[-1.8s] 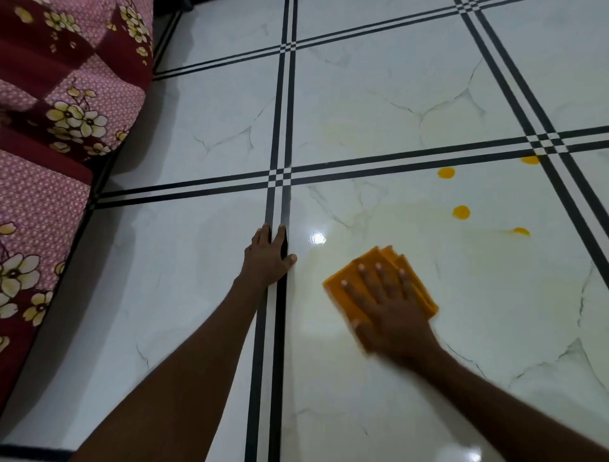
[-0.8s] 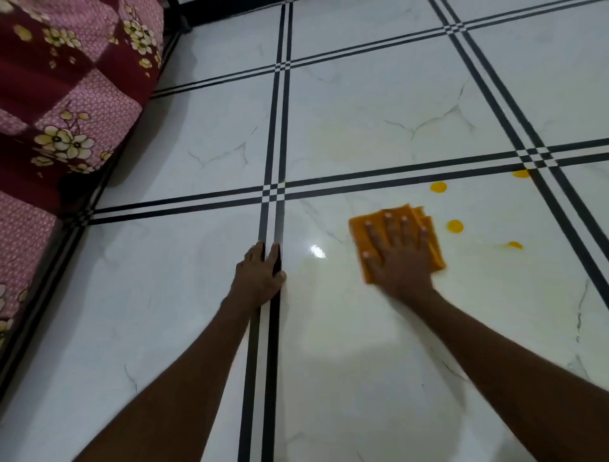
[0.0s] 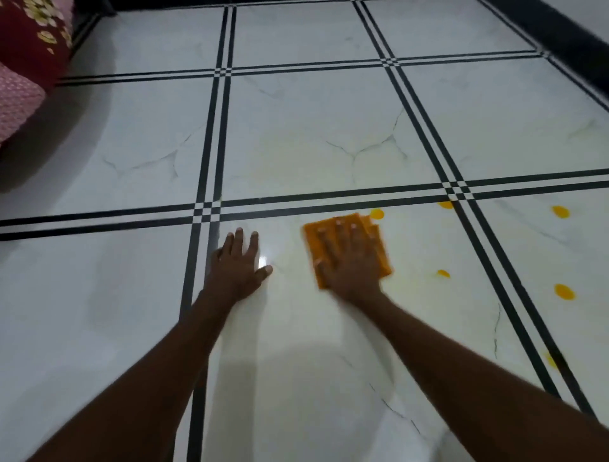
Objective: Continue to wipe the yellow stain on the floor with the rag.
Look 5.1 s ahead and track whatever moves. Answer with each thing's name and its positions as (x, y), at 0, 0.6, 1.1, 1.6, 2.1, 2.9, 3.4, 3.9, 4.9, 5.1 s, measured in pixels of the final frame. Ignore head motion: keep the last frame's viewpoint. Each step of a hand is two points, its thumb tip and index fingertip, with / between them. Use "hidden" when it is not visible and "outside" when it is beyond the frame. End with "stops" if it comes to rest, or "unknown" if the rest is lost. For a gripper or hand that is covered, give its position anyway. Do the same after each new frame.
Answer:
orange rag: (346, 251) (382, 220) (401, 222) (410, 218) (455, 271) (468, 268) (531, 330) (585, 404) (559, 307) (587, 346)
left hand: (269, 264)/(254, 230) (287, 274)/(257, 228) (347, 264)/(324, 204) (348, 266)/(324, 206) (349, 264)/(325, 205) (402, 271)/(383, 231) (400, 267)/(381, 227) (449, 277)/(441, 247) (451, 274)/(449, 239) (452, 276)/(451, 239)
right hand: (322, 260)/(328, 233) (358, 226)/(365, 202) (379, 223)/(386, 201) (387, 222)/(394, 196) (426, 281)/(431, 248) (440, 272)/(456, 240) (487, 327)/(517, 296) (534, 384)/(577, 361) (523, 304)/(544, 277) (546, 330)/(568, 309)

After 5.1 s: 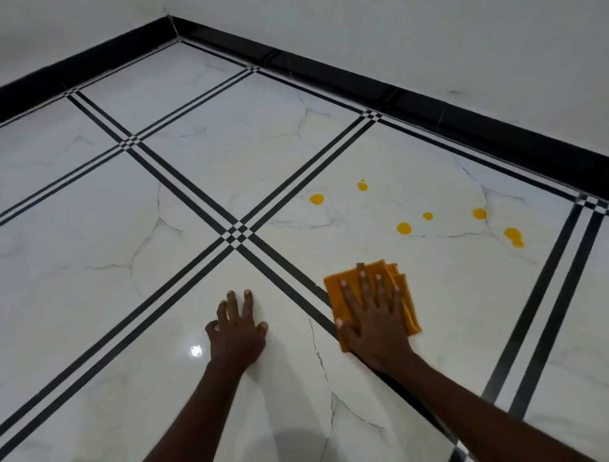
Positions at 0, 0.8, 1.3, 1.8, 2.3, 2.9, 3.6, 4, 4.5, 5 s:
orange rag: (371, 304) (442, 264) (393, 284) (378, 288) (348, 267) (349, 244) (325, 199) (320, 216) (366, 223) (406, 235)
left hand: (264, 319)/(246, 287) (264, 320)/(245, 288) (323, 286)/(305, 254) (315, 298)/(318, 248) (307, 299)/(308, 239) (297, 272)/(275, 222) (292, 272)/(268, 218) (291, 272)/(270, 215) (293, 270)/(271, 215) (351, 260)/(322, 226)
right hand: (342, 315)/(350, 281) (442, 249)/(445, 237) (368, 294)/(377, 263) (350, 305)/(357, 266) (323, 284)/(326, 247) (332, 250)/(333, 225) (310, 205)/(311, 190) (301, 220)/(304, 197) (346, 227)/(357, 204) (385, 236)/(398, 214)

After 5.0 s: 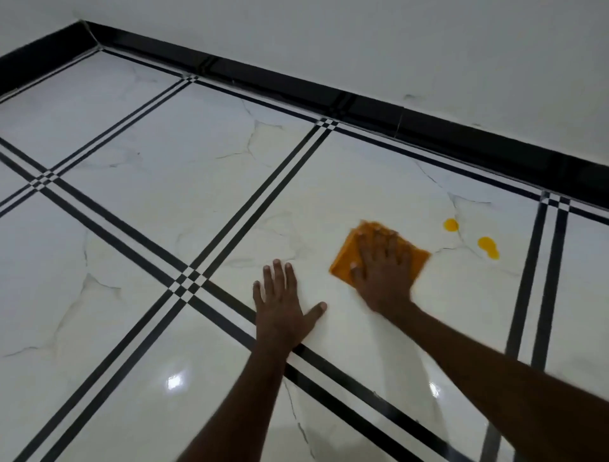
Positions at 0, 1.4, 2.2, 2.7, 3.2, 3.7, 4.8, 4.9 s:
orange rag: (379, 260) (468, 270) (474, 317) (478, 344) (548, 270) (466, 274) (337, 234) (287, 249)
left hand: (323, 301)/(286, 262) (372, 312)/(338, 259) (407, 328)/(376, 273) (391, 334)/(366, 278) (368, 338)/(341, 280) (337, 322)/(307, 271) (249, 344)/(218, 292) (239, 342)/(215, 291)
right hand: (357, 264)/(367, 236) (446, 273)/(459, 247) (445, 313)/(475, 284) (446, 338)/(479, 310) (519, 257)/(552, 243) (441, 271)/(459, 245) (308, 247)/(323, 220) (256, 272)/(269, 236)

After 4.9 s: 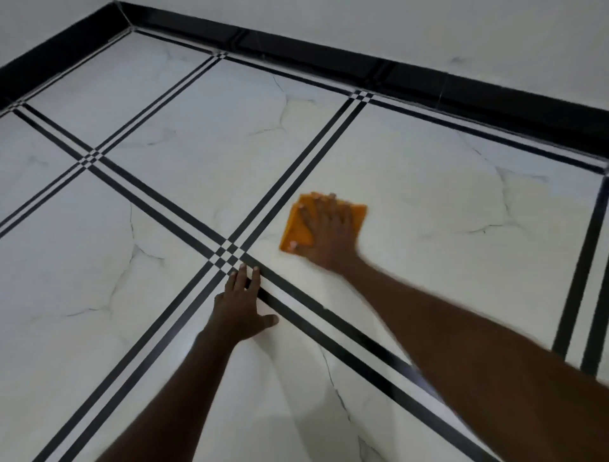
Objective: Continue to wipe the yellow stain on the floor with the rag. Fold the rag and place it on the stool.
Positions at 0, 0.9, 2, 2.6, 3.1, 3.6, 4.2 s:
orange rag: (323, 226) outside hidden hidden hidden hidden hidden
left hand: (277, 314)/(253, 265) outside/(170, 57) unknown
right hand: (292, 248)/(305, 213) outside unknown

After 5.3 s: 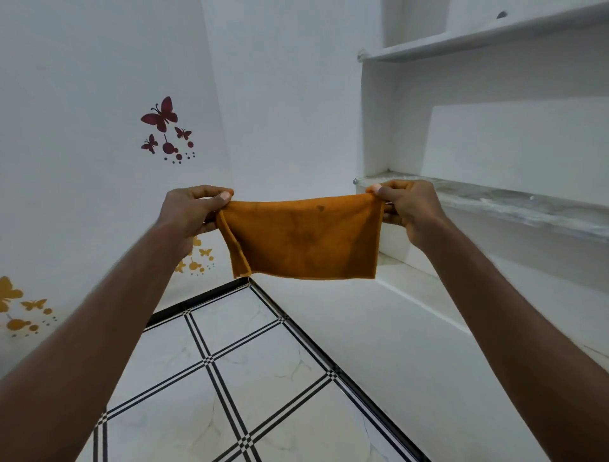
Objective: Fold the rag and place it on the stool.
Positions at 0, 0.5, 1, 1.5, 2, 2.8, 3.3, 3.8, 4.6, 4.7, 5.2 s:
orange rag: (304, 237) (283, 218) (266, 210) (263, 228) (279, 216) (320, 286) (311, 282) (292, 320) hidden hidden hidden
left hand: (227, 195)/(226, 191) (203, 189)/(200, 187) (171, 177)/(170, 183) (172, 201)/(184, 190) (179, 182)/(180, 180) (275, 240)/(279, 246) (310, 243)/(311, 237) (257, 282)/(259, 275) unknown
right hand: (374, 188)/(375, 191) (359, 172)/(365, 172) (366, 146)/(364, 162) (366, 166)/(358, 192) (358, 166)/(369, 169) (355, 228)/(363, 229) (368, 204)/(326, 244) (299, 288)/(293, 295) unknown

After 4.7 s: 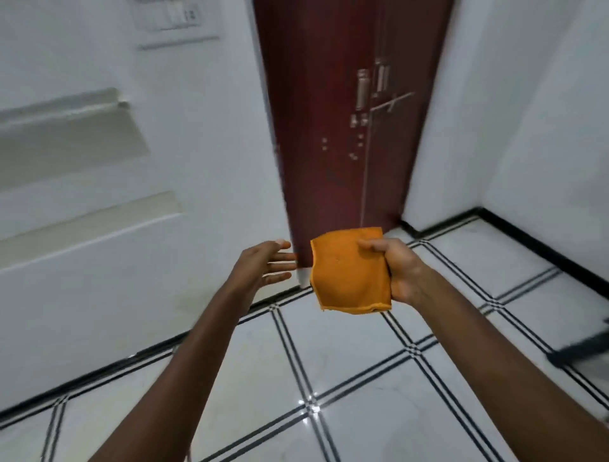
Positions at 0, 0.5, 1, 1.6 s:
orange rag: (351, 271) outside outside outside
left hand: (281, 243)/(290, 249) outside outside outside
right hand: (357, 245)/(349, 248) outside outside outside

